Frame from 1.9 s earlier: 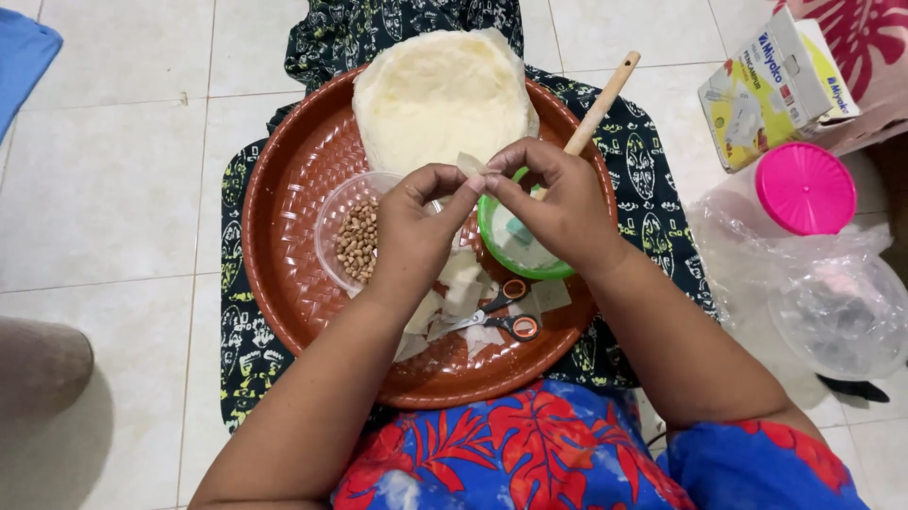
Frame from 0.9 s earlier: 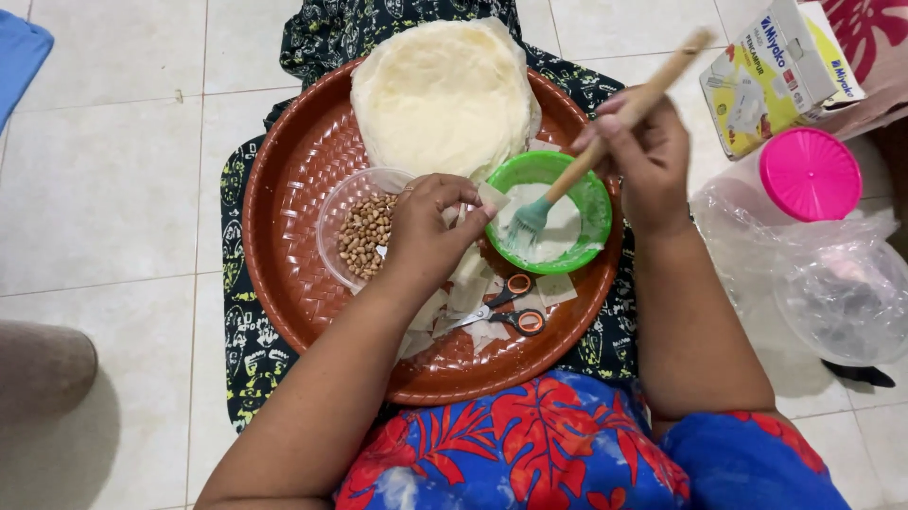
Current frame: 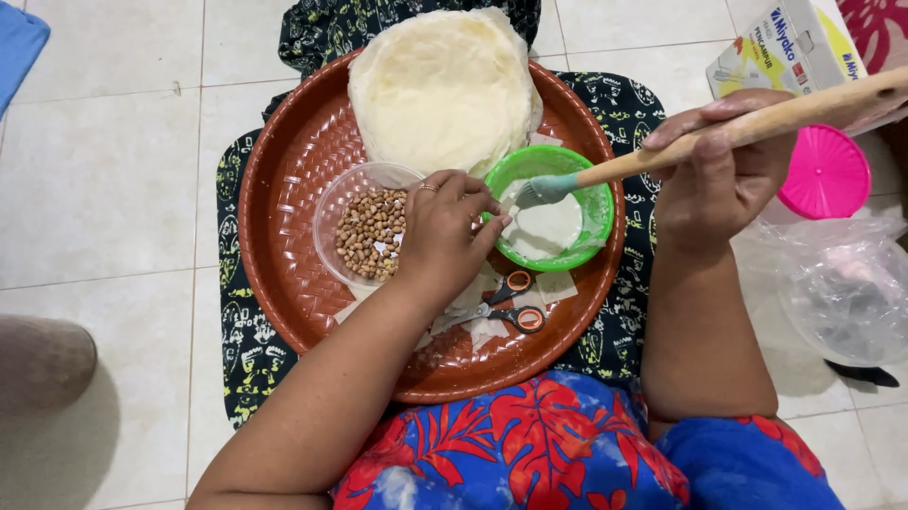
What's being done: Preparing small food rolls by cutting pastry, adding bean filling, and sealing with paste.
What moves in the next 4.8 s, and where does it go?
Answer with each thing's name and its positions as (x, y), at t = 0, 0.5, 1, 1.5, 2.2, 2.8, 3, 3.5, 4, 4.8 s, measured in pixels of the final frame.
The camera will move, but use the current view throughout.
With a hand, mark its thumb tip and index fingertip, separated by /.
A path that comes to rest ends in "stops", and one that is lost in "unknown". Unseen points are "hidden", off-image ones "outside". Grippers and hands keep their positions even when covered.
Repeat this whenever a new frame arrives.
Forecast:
teal silicone brush with wooden handle: (695, 146) (692, 154) (695, 150) (602, 139) (596, 149) stops
small pastry wrapper roll: (506, 211) (504, 211) (501, 218) (498, 198) (503, 195) (488, 186) (486, 185) (478, 183) (475, 192) (479, 194)
left hand: (501, 221)/(494, 213) (498, 220)/(490, 212) (498, 228)/(493, 220) (497, 213)/(489, 211) (502, 213)/(490, 203) (486, 201)/(476, 202) (487, 202)/(476, 200) (483, 200)/(473, 199) (495, 206)/(474, 197) (498, 211)/(475, 182)
right hand: (713, 128)/(725, 109) (716, 139)/(733, 116) (737, 129)/(749, 112) (614, 105)/(628, 76) (613, 111)/(626, 84) (514, 173)/(503, 176) (502, 187)/(497, 181) (490, 193)/(492, 187) (490, 196)/(486, 192) (489, 197)/(492, 187)

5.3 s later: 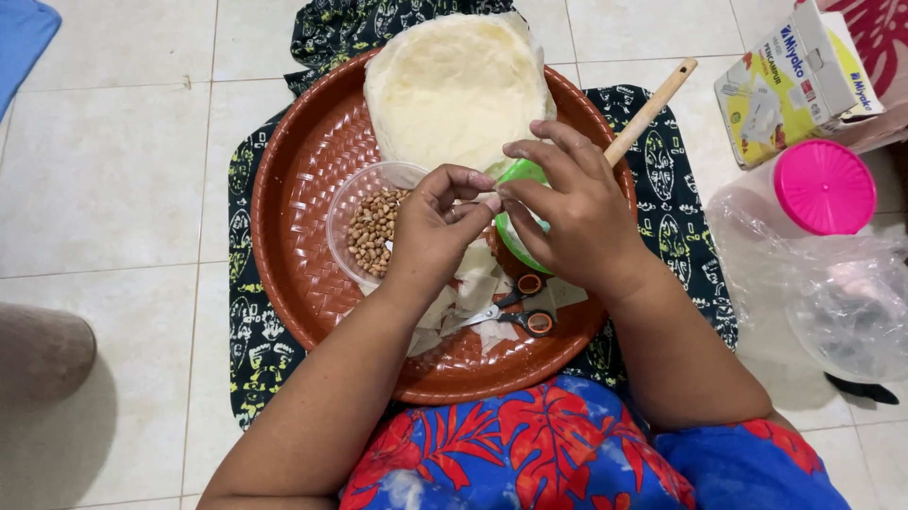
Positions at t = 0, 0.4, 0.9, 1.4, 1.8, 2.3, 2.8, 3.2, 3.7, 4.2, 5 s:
small pastry wrapper roll: (490, 195) (484, 191) (488, 184) (332, 123) (337, 135) stops
small pastry wrapper roll: hidden hidden hidden hidden hidden (463, 268) (474, 240) (481, 245) (481, 252) (443, 202) (386, 154)
left hand: (497, 204)/(486, 179) (491, 198)/(484, 181) (479, 191)/(473, 172) (309, 135)/(307, 120) (281, 134)/(262, 112) (432, 201)/(437, 172) (455, 235)/(469, 212) (461, 245)/(478, 211) (466, 241)/(481, 192) (422, 187)/(435, 168) (371, 154)/(360, 143)
right hand: (506, 193)/(502, 190) (498, 186)/(497, 192) (523, 183)/(516, 189) (493, 219)/(479, 218) (509, 263)/(477, 259) (477, 260)/(475, 249) (498, 230)/(487, 204) (499, 233)/(485, 198) (490, 251)/(477, 174) (489, 253)/(469, 170) (431, 216)/(426, 223)

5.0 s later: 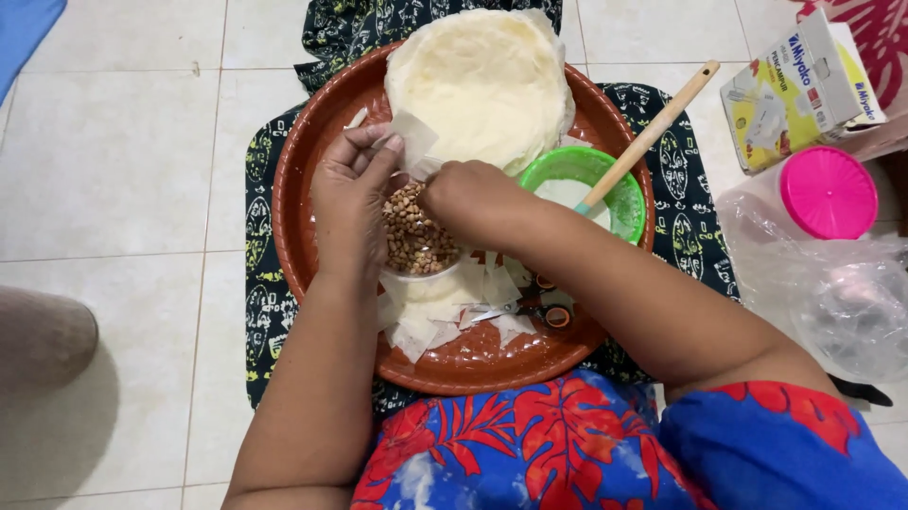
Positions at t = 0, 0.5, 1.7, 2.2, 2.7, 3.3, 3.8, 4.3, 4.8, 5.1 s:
small pastry wrapper roll: (413, 142) (423, 137) (505, 175) (500, 177) (500, 177) (505, 180) (501, 176) (504, 178) stops
left hand: (399, 141)/(387, 129) (401, 141)/(400, 134) (473, 187)/(478, 168) (473, 194)/(475, 167) (473, 193)/(473, 165) (495, 211)/(486, 173) (494, 199)/(482, 154) (497, 201)/(486, 156) (487, 198)/(485, 160) (486, 199)/(489, 159)
right hand: (451, 207)/(446, 213) (434, 210)/(437, 210) (518, 185)/(518, 194) (513, 189)/(510, 196) (507, 202)/(514, 193) (518, 194)/(523, 192) (513, 188)/(515, 185) (512, 187)/(519, 194) (506, 194)/(513, 195) (510, 194)/(513, 196)

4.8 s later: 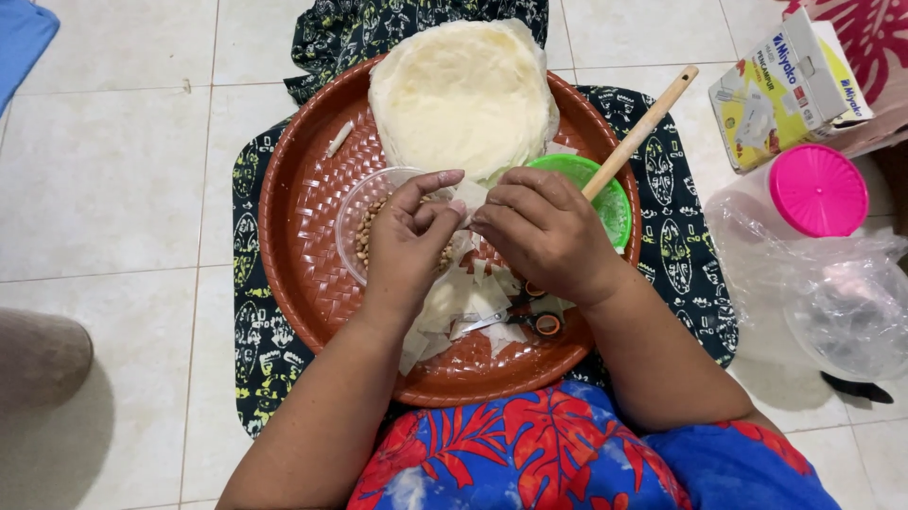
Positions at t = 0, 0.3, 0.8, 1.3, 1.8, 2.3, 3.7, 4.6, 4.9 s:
teal silicone brush with wooden handle: (617, 157) (617, 157) (617, 157) (617, 157) (617, 157) (617, 157) (617, 157) (609, 169) (693, 181)
small pastry wrapper roll: (470, 198) (470, 199) (473, 202) (478, 205) (484, 211) (487, 224) (524, 186) (522, 189) (521, 200)
left hand: (460, 213)/(457, 176) (459, 214)/(461, 175) (457, 208)/(464, 169) (470, 222)/(478, 183) (483, 228)/(491, 193) (484, 244)/(497, 197) (521, 188)/(520, 192) (518, 203)/(514, 200) (520, 209)/(511, 207)
right hand: (474, 210)/(481, 211) (477, 210)/(482, 212) (484, 208)/(486, 210) (488, 212)/(489, 211) (489, 217)/(493, 213) (488, 234)/(488, 205) (540, 193)/(531, 188) (609, 160)/(607, 149) (706, 165)/(716, 153)

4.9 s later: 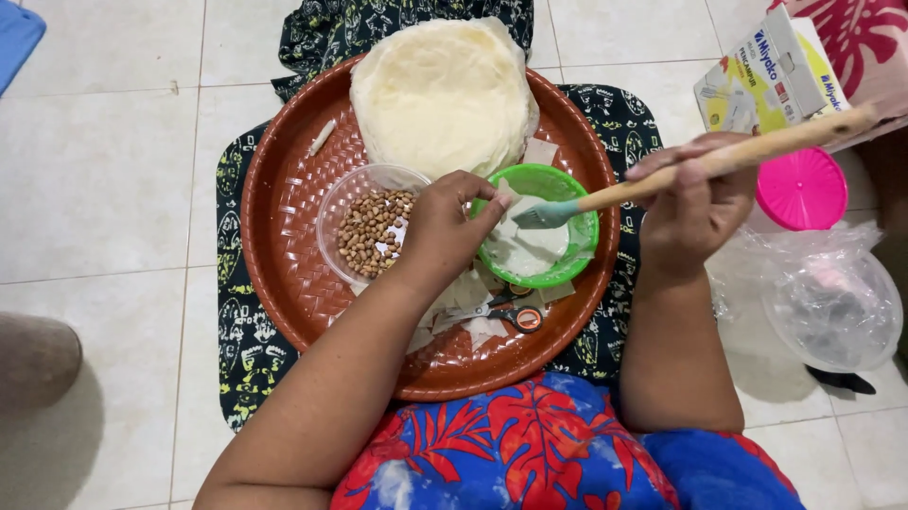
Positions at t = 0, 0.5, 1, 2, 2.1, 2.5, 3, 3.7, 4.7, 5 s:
teal silicone brush with wooden handle: (674, 174) (690, 180) (701, 183) (699, 156) (646, 156) (594, 163) (608, 156) stops
left hand: (505, 205)/(497, 204) (506, 216)/(497, 213) (501, 215)/(493, 213) (504, 209)/(495, 204) (503, 207)/(496, 202) (499, 204)/(499, 200) (507, 200)/(499, 195) (506, 199)/(501, 198) (515, 204)/(505, 201) (524, 215)/(505, 205)
right hand: (689, 158)/(698, 146) (704, 172)/(711, 160) (746, 173)/(754, 160) (719, 134)/(737, 118) (668, 127)/(693, 98) (618, 142)/(660, 92) (578, 176)/(552, 187) (548, 181)/(536, 169) (522, 205)/(524, 198) (525, 205)/(529, 201)

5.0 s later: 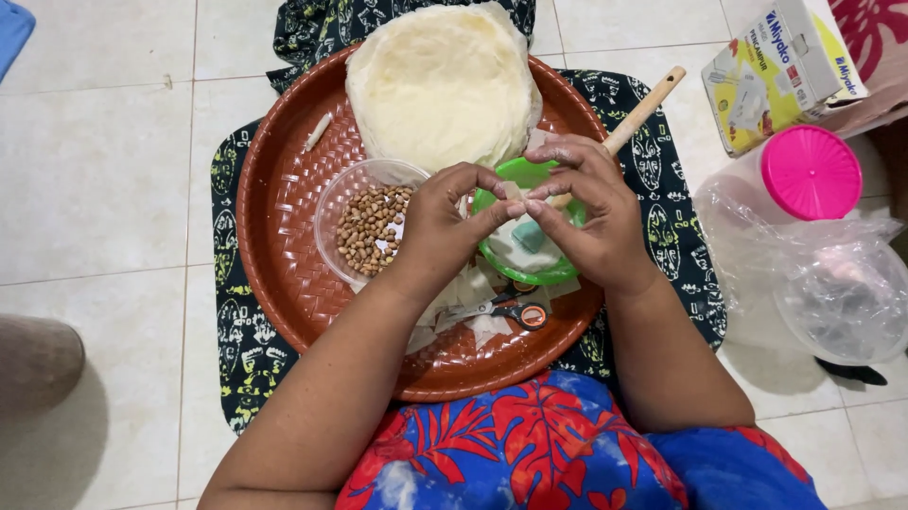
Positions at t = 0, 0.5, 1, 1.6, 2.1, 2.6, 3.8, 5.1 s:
small pastry wrapper roll: (511, 195) (513, 193) (517, 198) (512, 206) (505, 210) (508, 207) hidden (301, 151)
left hand: (523, 210)/(504, 200) (516, 202)/(501, 203) (526, 211)/(508, 200) (531, 222)/(514, 199) (525, 225)/(516, 197) (512, 217)/(514, 194) (302, 119)/(267, 111) (462, 186)/(461, 180)
right hand: (525, 200)/(528, 196) (521, 200)/(525, 194) (524, 201)/(527, 195) (519, 216)/(520, 204) (516, 210)/(515, 204) (521, 205)/(524, 208) (527, 193)/(529, 174) (484, 283)/(476, 261)

